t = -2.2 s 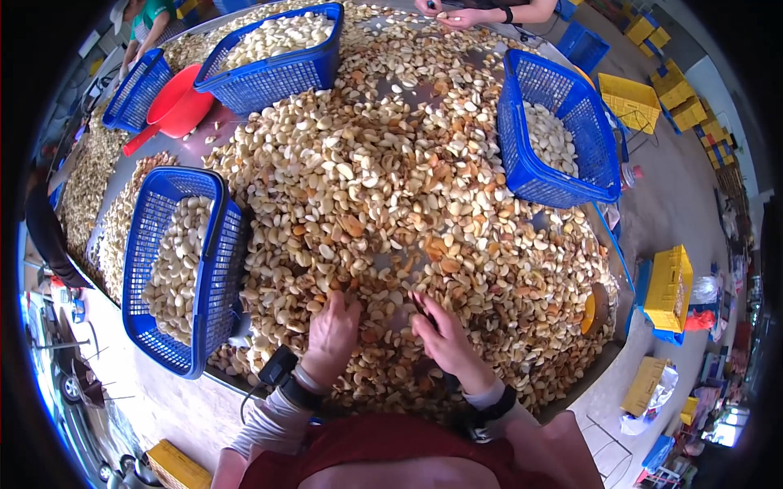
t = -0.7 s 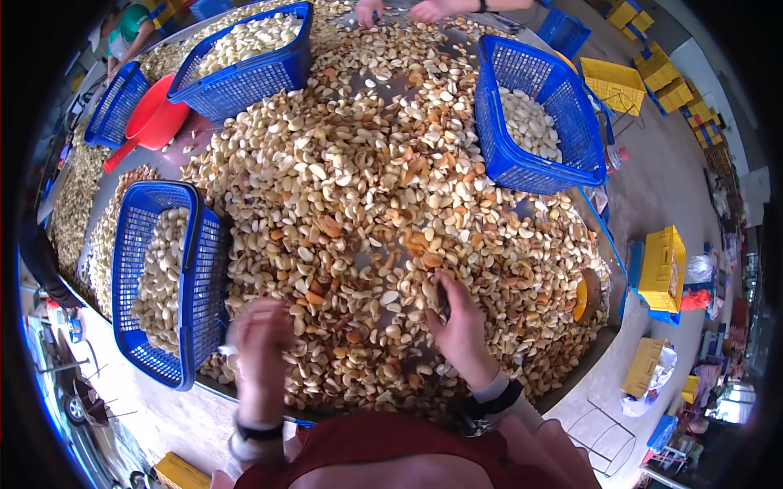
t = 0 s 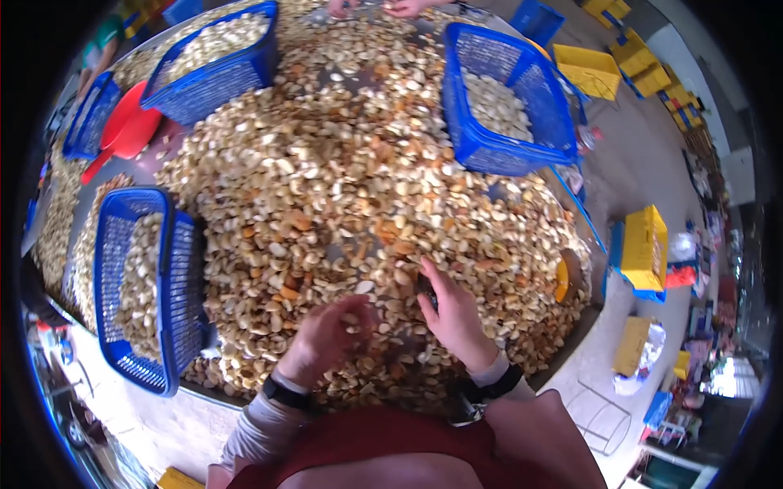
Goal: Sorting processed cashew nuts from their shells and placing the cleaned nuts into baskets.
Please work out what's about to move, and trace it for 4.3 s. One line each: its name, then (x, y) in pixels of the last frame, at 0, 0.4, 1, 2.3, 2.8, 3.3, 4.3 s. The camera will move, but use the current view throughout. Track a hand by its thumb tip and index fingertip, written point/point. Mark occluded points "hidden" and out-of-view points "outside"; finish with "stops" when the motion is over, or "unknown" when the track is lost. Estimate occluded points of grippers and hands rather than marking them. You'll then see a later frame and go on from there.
small black-handled knife: (427, 291) (490, 306) (470, 333) (425, 335) (453, 302) (429, 308) (427, 299)
handful of shelled cashews: hidden hidden (410, 332) (398, 354) (393, 344) (388, 334) (383, 316)
left hand: (347, 303)/(368, 301) (422, 353)/(430, 348) (414, 317)/(424, 320) (410, 343)/(416, 343) (402, 308)/(407, 309) (394, 319)/(403, 316) (385, 305)/(399, 315)
right hand: (418, 305)/(422, 265) (480, 316)/(491, 282) (457, 338)/(454, 307) (431, 336)/(432, 322) (453, 311)/(456, 297) (436, 324)/(441, 307) (434, 311)/(440, 296)

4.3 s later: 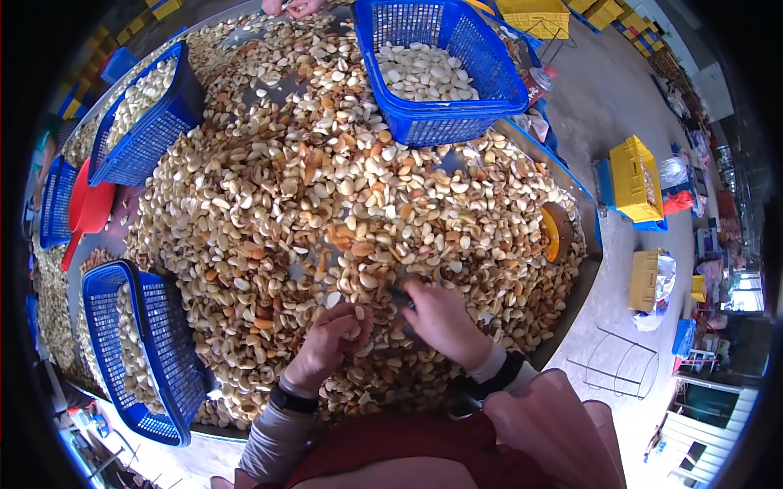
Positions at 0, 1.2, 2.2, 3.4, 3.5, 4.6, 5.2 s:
small black-handled knife: (399, 296) (402, 292) (476, 287) (464, 263) (460, 264) (444, 265) (457, 260)
handful of shelled cashews: (352, 328) hidden (328, 310) (375, 327) (376, 329) (409, 328) (387, 328)
left hand: (351, 316)/(370, 322) (319, 285)/(321, 280) (324, 281)/(335, 286) (380, 302)/(391, 295) (382, 303)/(392, 297) (414, 299)/(428, 307) (395, 306)/(408, 306)
right hand: (410, 306)/(412, 290) (394, 297)/(389, 273) (474, 312)/(481, 271) (475, 275)/(477, 259) (471, 279)/(475, 263) (454, 278)/(459, 263) (454, 275)/(452, 259)

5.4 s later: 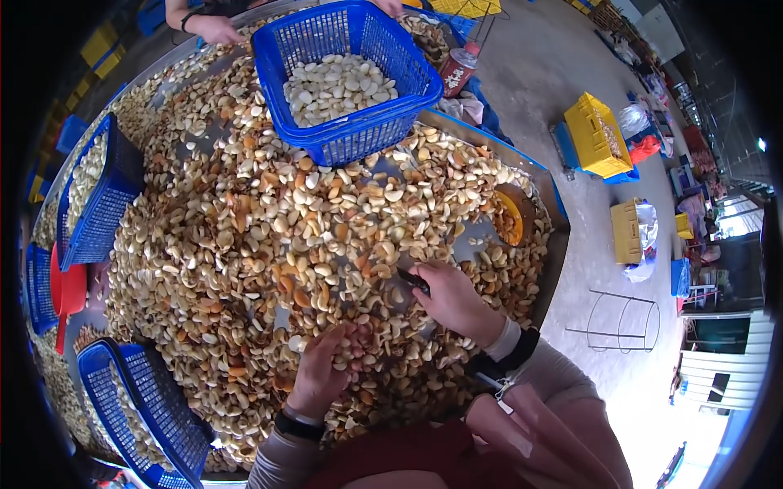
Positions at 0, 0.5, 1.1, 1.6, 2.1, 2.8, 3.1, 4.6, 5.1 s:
small black-handled knife: (414, 281) (441, 290) (402, 315) (338, 294) (379, 304) (350, 298) (299, 328) (379, 353) (341, 342)
left hand: (340, 334)/(357, 327) (246, 373)/(256, 366) (214, 383)/(204, 366) (333, 359)/(333, 323) (337, 340)/(323, 311) (300, 347)/(311, 340) (268, 336)/(277, 335) (357, 405)/(351, 390) (277, 353)/(275, 342)
right hand: (414, 296)/(412, 278) (441, 298)/(438, 283) (423, 315)/(392, 308) (358, 294)/(356, 286) (375, 320)/(374, 306) (369, 305)/(368, 292) (320, 326)/(319, 323) (398, 353)/(367, 335) (360, 341)/(354, 331)

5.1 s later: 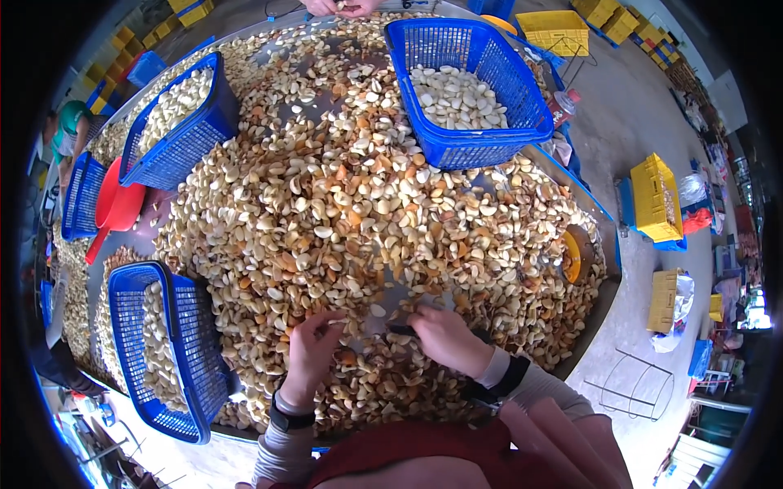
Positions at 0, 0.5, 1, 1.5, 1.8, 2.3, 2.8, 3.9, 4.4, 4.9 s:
small black-handled knife: (403, 330) (437, 314) (415, 325) (322, 295) (403, 277) (520, 248) (470, 284) (432, 260) (385, 289) (406, 289)
handful of shelled cashews: hidden hidden hidden hidden hidden hidden hidden hidden (367, 307) (352, 322)
left hand: (340, 325)/(341, 314) (404, 344)/(402, 336) (368, 333)/(377, 324) (250, 339)/(231, 316) (374, 397)/(372, 370) (451, 298)/(458, 266) (383, 237)/(378, 203) (366, 258)/(368, 256) (349, 297)/(366, 293) (377, 338)/(378, 322)
right hand: (420, 334)/(418, 323) (422, 322)/(418, 293) (407, 343)/(399, 298) (337, 307)/(328, 278) (457, 284)/(457, 256) (525, 261)/(526, 241) (474, 297)/(482, 287) (451, 273)/(442, 248) (370, 306)/(370, 281) (410, 300)/(405, 274)

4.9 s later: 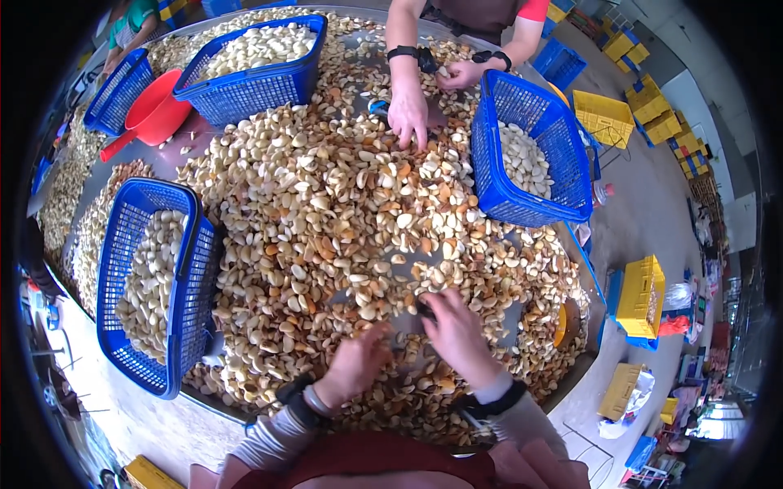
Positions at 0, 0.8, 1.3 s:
small black-handled knife: (425, 309) (382, 290) (400, 289)
handful of shelled cashews: (366, 324) (335, 338) (340, 331)
left hand: (384, 346)/(387, 331) (333, 312)/(343, 305) (337, 315)/(351, 302)
right hand: (424, 320)/(428, 295) (381, 296)/(386, 282) (385, 292)/(393, 285)

